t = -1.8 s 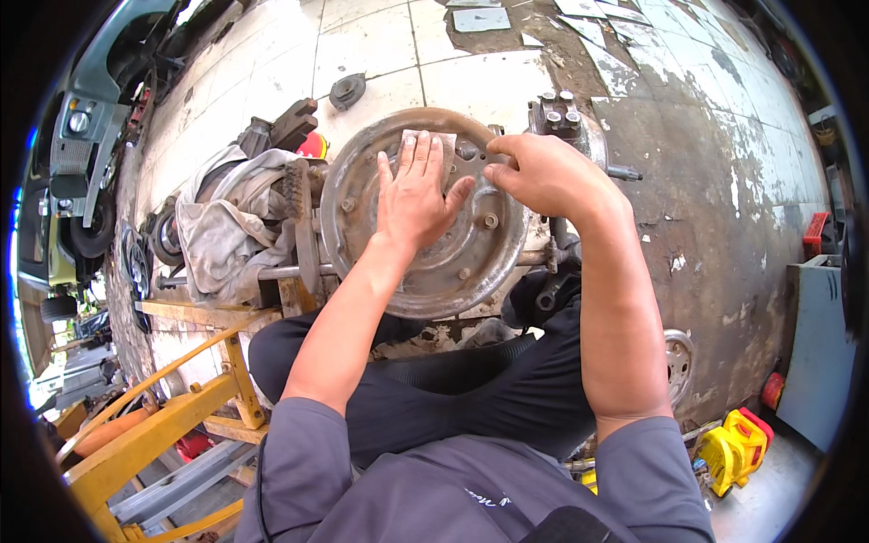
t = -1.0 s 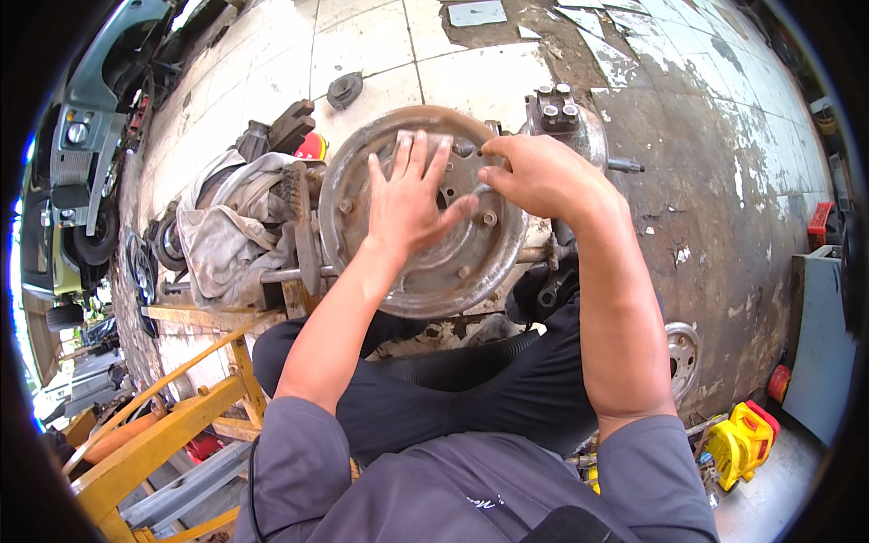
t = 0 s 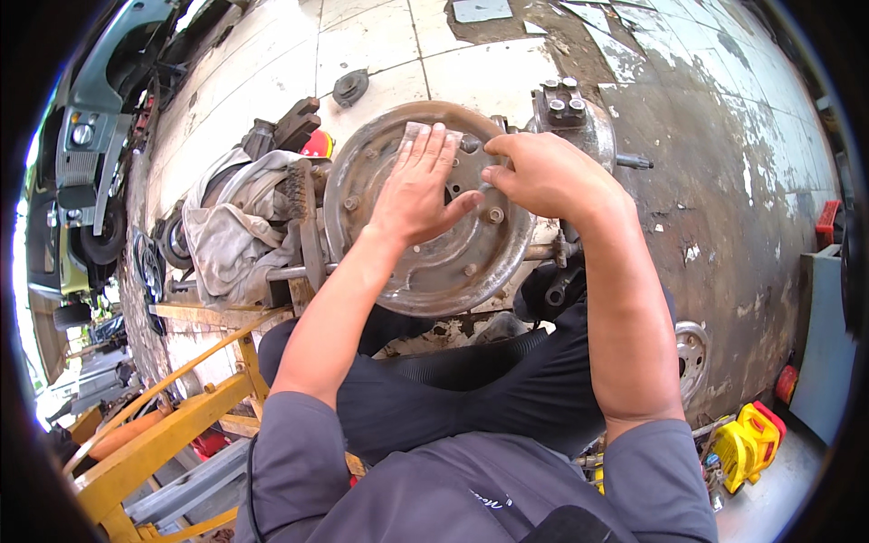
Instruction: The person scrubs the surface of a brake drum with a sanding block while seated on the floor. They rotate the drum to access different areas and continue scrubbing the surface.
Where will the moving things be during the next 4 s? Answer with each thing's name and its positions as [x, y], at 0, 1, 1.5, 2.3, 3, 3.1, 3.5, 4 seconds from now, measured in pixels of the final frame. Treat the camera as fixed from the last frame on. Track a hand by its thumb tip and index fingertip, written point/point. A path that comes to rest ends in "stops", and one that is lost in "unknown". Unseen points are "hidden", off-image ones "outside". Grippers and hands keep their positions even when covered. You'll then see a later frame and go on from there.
brownish sandpaper pad: [428, 147] [423, 154] [422, 157] [424, 173] [425, 164] [422, 168] [427, 155] [431, 147]
left hand: [477, 199]/[450, 136] [474, 194]/[445, 138] [474, 197]/[444, 143] [477, 213]/[442, 160] [484, 196]/[444, 146] [479, 205]/[441, 154] [486, 188]/[446, 139] [495, 176]/[451, 132]
right hand: [493, 176]/[498, 162] [511, 165]/[517, 147] [502, 172]/[508, 150] stops

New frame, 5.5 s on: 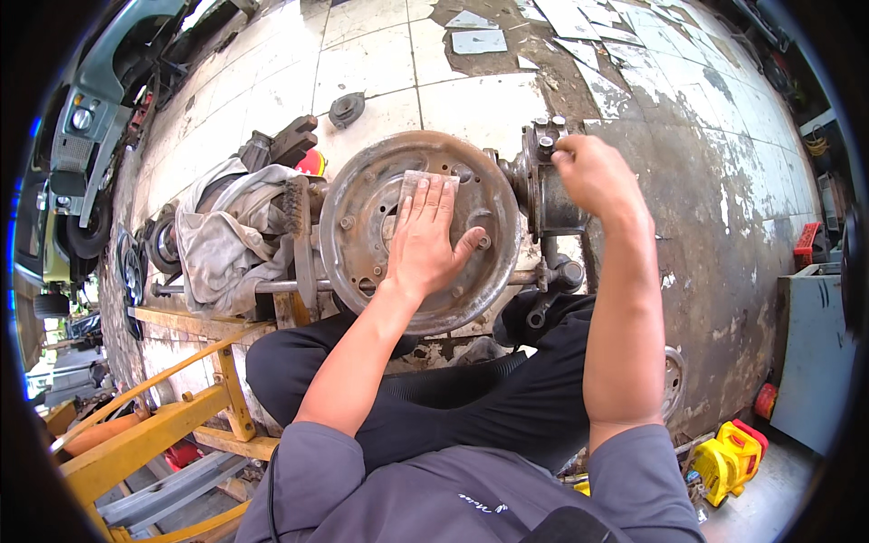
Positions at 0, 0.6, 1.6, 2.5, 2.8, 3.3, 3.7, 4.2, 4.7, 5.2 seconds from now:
brownish sandpaper pad: [428, 194] [422, 175] [423, 174] [417, 193] [416, 179] [421, 179] [417, 182] [412, 184] [407, 187] [422, 171]
left hand: [476, 228]/[447, 182] [475, 201]/[441, 161] [476, 199]/[439, 160] [467, 219]/[434, 180] [473, 205]/[434, 165] [476, 203]/[437, 164] [468, 209]/[433, 167] [457, 223]/[433, 175] [446, 232]/[430, 178] [452, 222]/[444, 170]
right hand: [559, 155]/[563, 152] [568, 143]/[575, 137] [553, 150]/[567, 157] [542, 153]/[563, 162] [541, 155]/[563, 164] [539, 152]/[563, 164] [542, 154]/[564, 162] [543, 157]/[558, 168] stops

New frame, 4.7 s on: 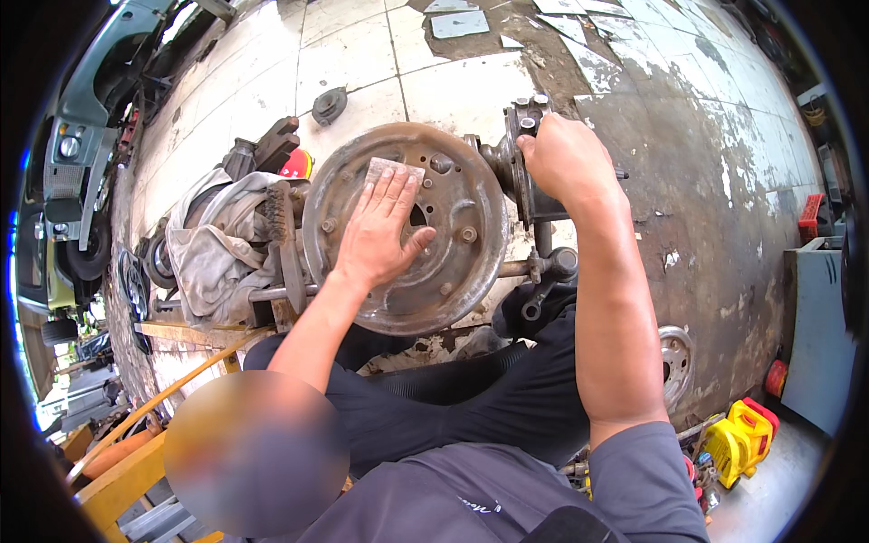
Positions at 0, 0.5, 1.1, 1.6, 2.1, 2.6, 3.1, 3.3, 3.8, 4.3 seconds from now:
brownish sandpaper pad: [390, 183] [404, 165] [388, 183] [396, 173] [404, 163] [397, 184] [400, 166] [398, 183] [404, 167] [400, 170]
left hand: [434, 227]/[412, 172] [439, 216]/[427, 162] [417, 236]/[412, 181] unknown
right hand: [526, 144]/[541, 150] [528, 145]/[542, 151] [531, 144]/[547, 151] [523, 143]/[540, 149] [535, 145]/[545, 151] [533, 139]/[544, 145] [528, 141]/[543, 142] [529, 139]/[548, 145] [532, 136]/[547, 136] [564, 80]/[554, 86]

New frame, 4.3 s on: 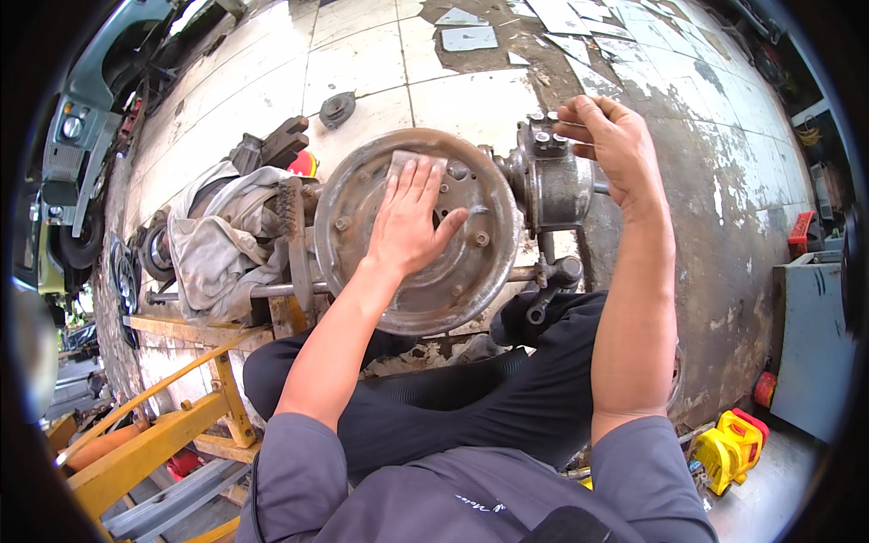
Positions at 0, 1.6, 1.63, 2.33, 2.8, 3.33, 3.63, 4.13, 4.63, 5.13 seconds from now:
brownish sandpaper pad: [414, 175] [414, 196] [413, 197] [412, 191] [405, 181] [423, 168] [421, 169] [416, 178] [412, 188] [416, 171]
left hand: [463, 212]/[436, 165] [455, 242]/[434, 191] [453, 240]/[433, 189] [453, 229]/[432, 184] [430, 228]/[425, 180] [444, 225]/[442, 170] [442, 229]/[438, 174] unknown
right hand: [577, 99]/[566, 105] [544, 151]/[566, 149] [543, 151]/[565, 149] [540, 149]/[559, 148] [547, 152]/[557, 145] [550, 154]/[557, 148] [549, 153]/[556, 148] [551, 154]/[556, 150] [537, 147]/[556, 149] [536, 146]/[555, 148]

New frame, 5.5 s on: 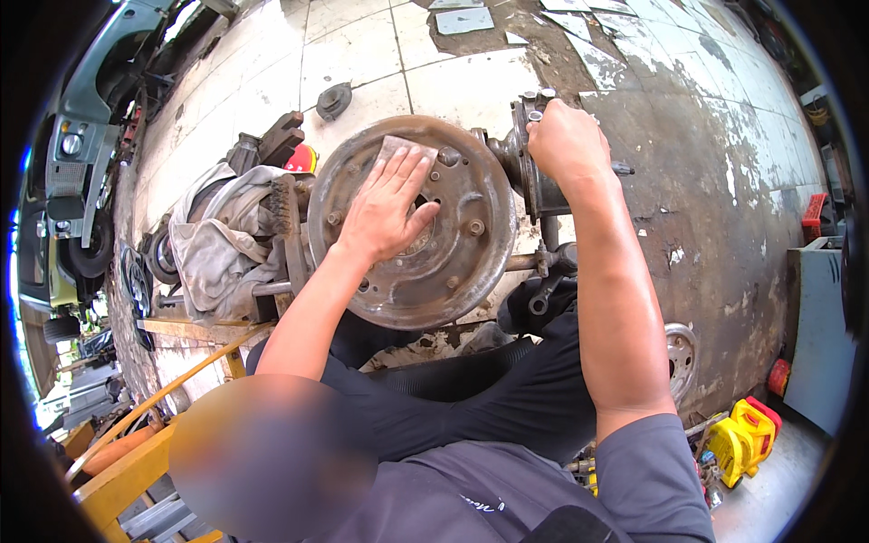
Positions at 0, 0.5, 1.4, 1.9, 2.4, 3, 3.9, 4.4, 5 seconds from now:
brownish sandpaper pad: [403, 162] [409, 162] [401, 171] [409, 158] [410, 172] [410, 160] [411, 160] [429, 162] [408, 161]
left hand: [436, 210]/[422, 160] [442, 214]/[427, 163] [438, 220]/[422, 168] [453, 205]/[430, 154] [458, 207]/[432, 159] [472, 174]/[428, 141] [462, 179]/[427, 145] [471, 183]/[429, 144] [450, 203]/[425, 155]

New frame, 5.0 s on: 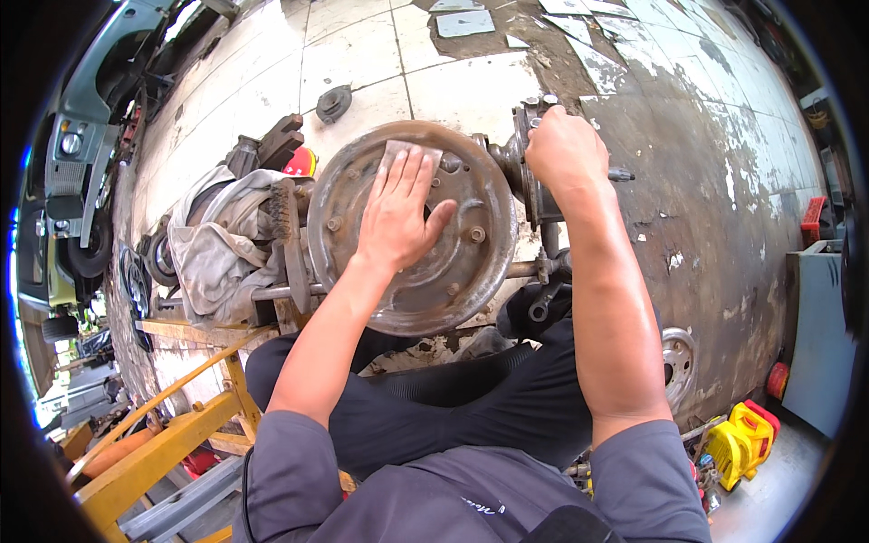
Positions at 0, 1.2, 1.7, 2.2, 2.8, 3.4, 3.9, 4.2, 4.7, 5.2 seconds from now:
brownish sandpaper pad: [409, 166] [405, 164] [408, 183] [407, 167] [408, 184] [411, 163] [414, 167] [419, 167] [425, 178] [421, 164]
left hand: [450, 208]/[426, 159] [455, 206]/[424, 156] [456, 228]/[426, 170] [458, 220]/[427, 162] [460, 228]/[429, 173] [456, 208]/[430, 158] [466, 210]/[436, 160] [483, 202]/[441, 154] [493, 203]/[447, 159] [487, 194]/[446, 151]
right hand: [535, 134]/[554, 130] [547, 137]/[559, 128] [549, 138]/[560, 130] [548, 138]/[560, 128] [553, 139]/[564, 128] [548, 137]/[559, 129] [548, 138]/[558, 129] [549, 139]/[560, 132] [538, 132]/[558, 131] [546, 137]/[561, 128]

